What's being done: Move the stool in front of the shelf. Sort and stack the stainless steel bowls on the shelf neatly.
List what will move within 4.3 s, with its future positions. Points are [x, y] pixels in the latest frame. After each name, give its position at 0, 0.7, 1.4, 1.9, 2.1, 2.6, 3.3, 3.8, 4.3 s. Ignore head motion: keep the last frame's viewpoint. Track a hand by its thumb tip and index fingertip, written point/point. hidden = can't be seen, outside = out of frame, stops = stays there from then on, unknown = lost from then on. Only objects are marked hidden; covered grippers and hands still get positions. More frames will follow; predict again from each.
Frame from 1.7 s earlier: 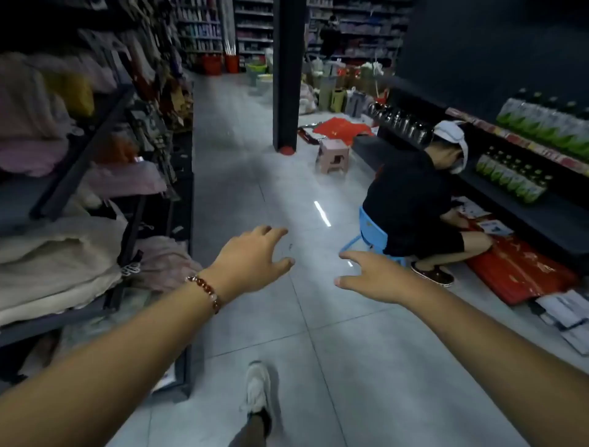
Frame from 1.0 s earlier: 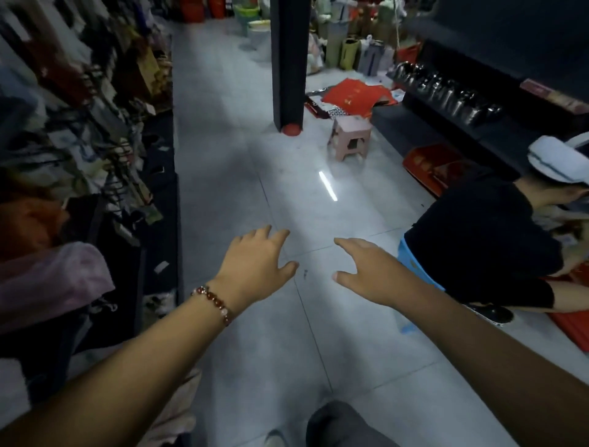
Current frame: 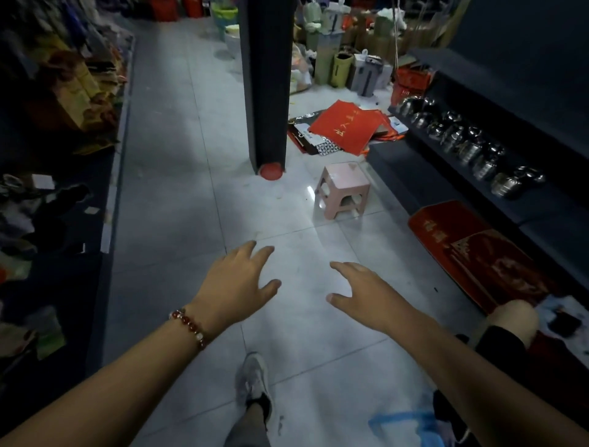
left hand: [280, 280]/[269, 243] [322, 127]/[321, 109] [357, 73]/[358, 63] [388, 56]/[393, 49] [404, 57]/[409, 50] [408, 77]/[411, 72] [393, 110]/[399, 102] [393, 106]/[398, 97] [399, 103]/[403, 92]
right hand: [327, 293]/[330, 259] [339, 139]/[346, 127] [368, 85]/[374, 79] [392, 63]/[400, 59] [408, 65]/[416, 61] [413, 85]/[420, 79] [396, 113]/[405, 104] [397, 108]/[406, 100] [403, 108]/[416, 97]

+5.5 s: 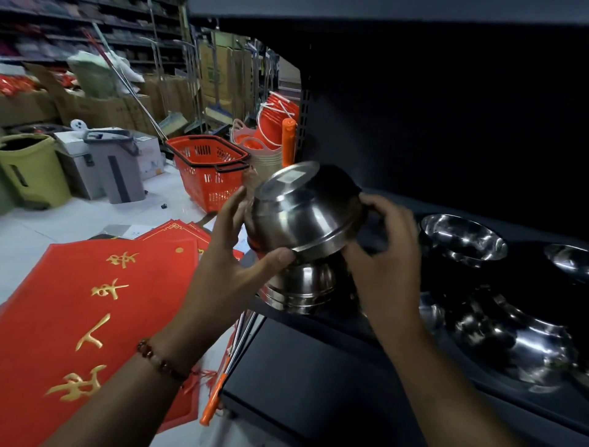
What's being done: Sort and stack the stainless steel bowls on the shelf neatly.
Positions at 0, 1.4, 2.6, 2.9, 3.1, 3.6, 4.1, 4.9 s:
stainless steel bowl: [304, 210] [320, 200] [329, 198] stops
stainless steel bowl: [297, 281] [297, 281] [297, 281] [297, 281] [297, 281] [307, 257] [307, 229] [303, 247]
left hand: [290, 253]/[247, 185] [294, 239]/[284, 183] [296, 262]/[292, 235] [289, 296]/[285, 239] [305, 297]/[291, 228] [310, 309]/[294, 234] [301, 287]/[269, 210] [225, 219]/[300, 278]
right hand: [336, 232]/[356, 194] [335, 235]/[333, 214] [333, 262]/[320, 221] [301, 302]/[314, 241] [299, 300]/[315, 239] [298, 298]/[316, 237] [319, 270]/[344, 208] [358, 243]/[358, 222]

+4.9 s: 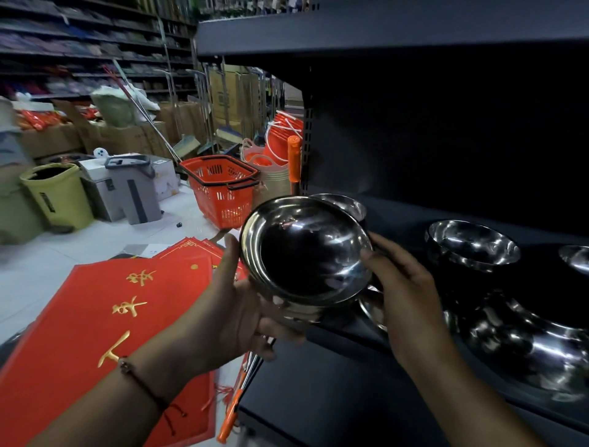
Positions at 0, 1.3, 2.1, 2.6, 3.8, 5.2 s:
stainless steel bowl: [306, 255] [324, 211] [330, 203] stops
stainless steel bowl: [307, 286] [307, 286] [307, 286] [313, 284] [297, 317] [287, 308]
left hand: [234, 233]/[308, 287] [311, 234]/[296, 187] [314, 219]/[316, 200] [326, 283]/[318, 242] [251, 307]/[298, 301] [270, 355]/[257, 286]
right hand: [362, 251]/[361, 230] [341, 236]/[336, 218] [338, 221]/[332, 213] [326, 268]/[324, 234] [338, 282]/[330, 255] [307, 348]/[309, 276]

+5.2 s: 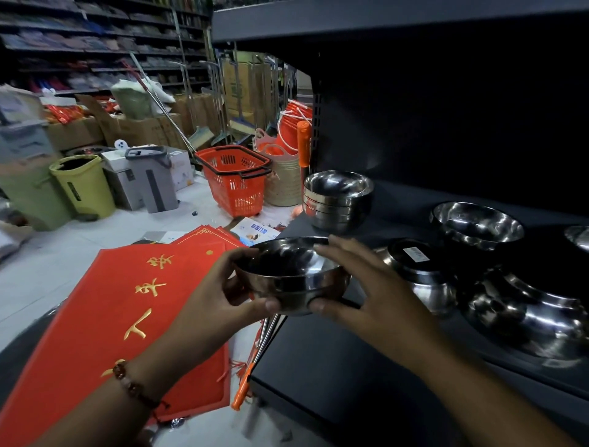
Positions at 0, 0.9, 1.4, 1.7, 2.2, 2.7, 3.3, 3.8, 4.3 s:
stainless steel bowl: [293, 274] [335, 168] [337, 183] stops
stainless steel bowl: [419, 275] [419, 275] [419, 275] [419, 275] [419, 275] [413, 276] [421, 259] [410, 277] [423, 275]
left hand: [276, 309]/[265, 254] [331, 189]/[314, 156] [335, 195]/[318, 169] [329, 205]/[316, 173] [403, 303]/[398, 233] [414, 325]/[417, 245] [384, 243]/[400, 242] [354, 227]/[384, 275] [414, 318]/[394, 233]
right hand: [309, 306]/[312, 243] [343, 191]/[342, 171] [346, 200]/[347, 189] [351, 213]/[353, 178] [409, 294]/[425, 245] [412, 306]/[427, 248] [464, 277]/[480, 222] [467, 277]/[452, 261] [480, 278]/[467, 270]

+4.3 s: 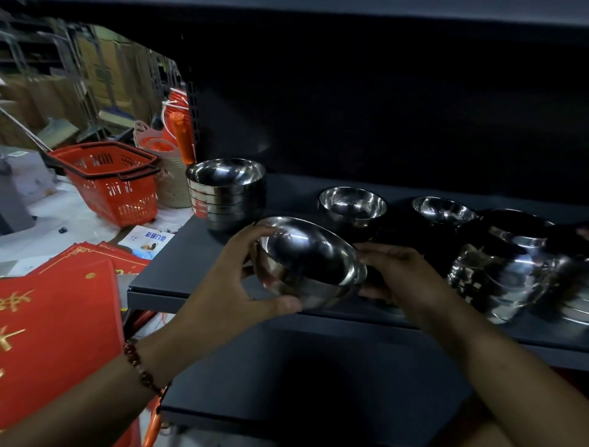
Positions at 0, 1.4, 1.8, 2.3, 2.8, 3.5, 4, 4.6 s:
stainless steel bowl: [306, 262] [352, 189] [339, 195] [337, 188] [313, 197] [333, 192] [336, 199] [303, 178]
left hand: [299, 306]/[275, 226] [344, 214]/[339, 195] [330, 209]/[324, 193] [326, 205]/[320, 188] [304, 234]/[292, 198] [322, 208]/[317, 194] [328, 210]/[323, 193] [294, 201]/[283, 185]
right hand: [354, 253]/[343, 249] [362, 217]/[358, 204] [354, 212]/[353, 212] [354, 206]/[352, 202] [331, 221]/[329, 213] [346, 207]/[348, 207] [355, 206]/[357, 211] [389, 193]/[384, 177]

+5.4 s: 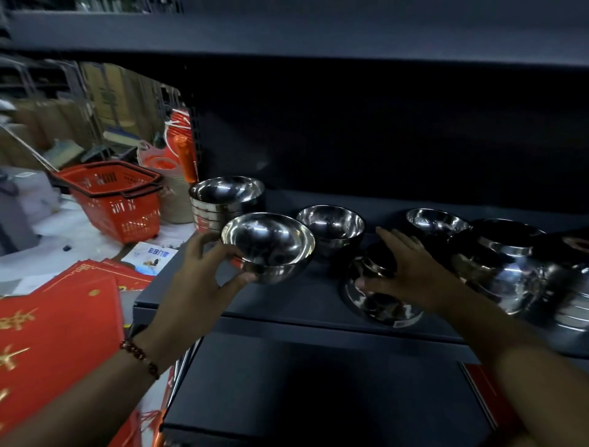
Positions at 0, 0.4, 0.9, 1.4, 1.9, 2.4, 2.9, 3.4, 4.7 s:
stainless steel bowl: [268, 246] [264, 256] [221, 166] [223, 185] stops
stainless steel bowl with rim label: [382, 290] [382, 290] [382, 290] [382, 290] [382, 290] [384, 285] [400, 281] [383, 253] [336, 207]
left hand: [253, 277]/[244, 256] [245, 286]/[238, 267] [196, 188]/[175, 152] [208, 203]/[195, 183] [237, 233]/[229, 206] [352, 310]/[350, 267] [360, 305]/[354, 253] [376, 306]/[350, 247] [326, 223]/[318, 195]
right hand: [356, 283]/[375, 224] [292, 292]/[291, 240] [235, 189]/[236, 174] [237, 203]/[235, 186] [268, 240]/[264, 198] [362, 301]/[384, 240] [376, 274]/[395, 233] [426, 239]/[353, 271] [343, 229]/[349, 200]

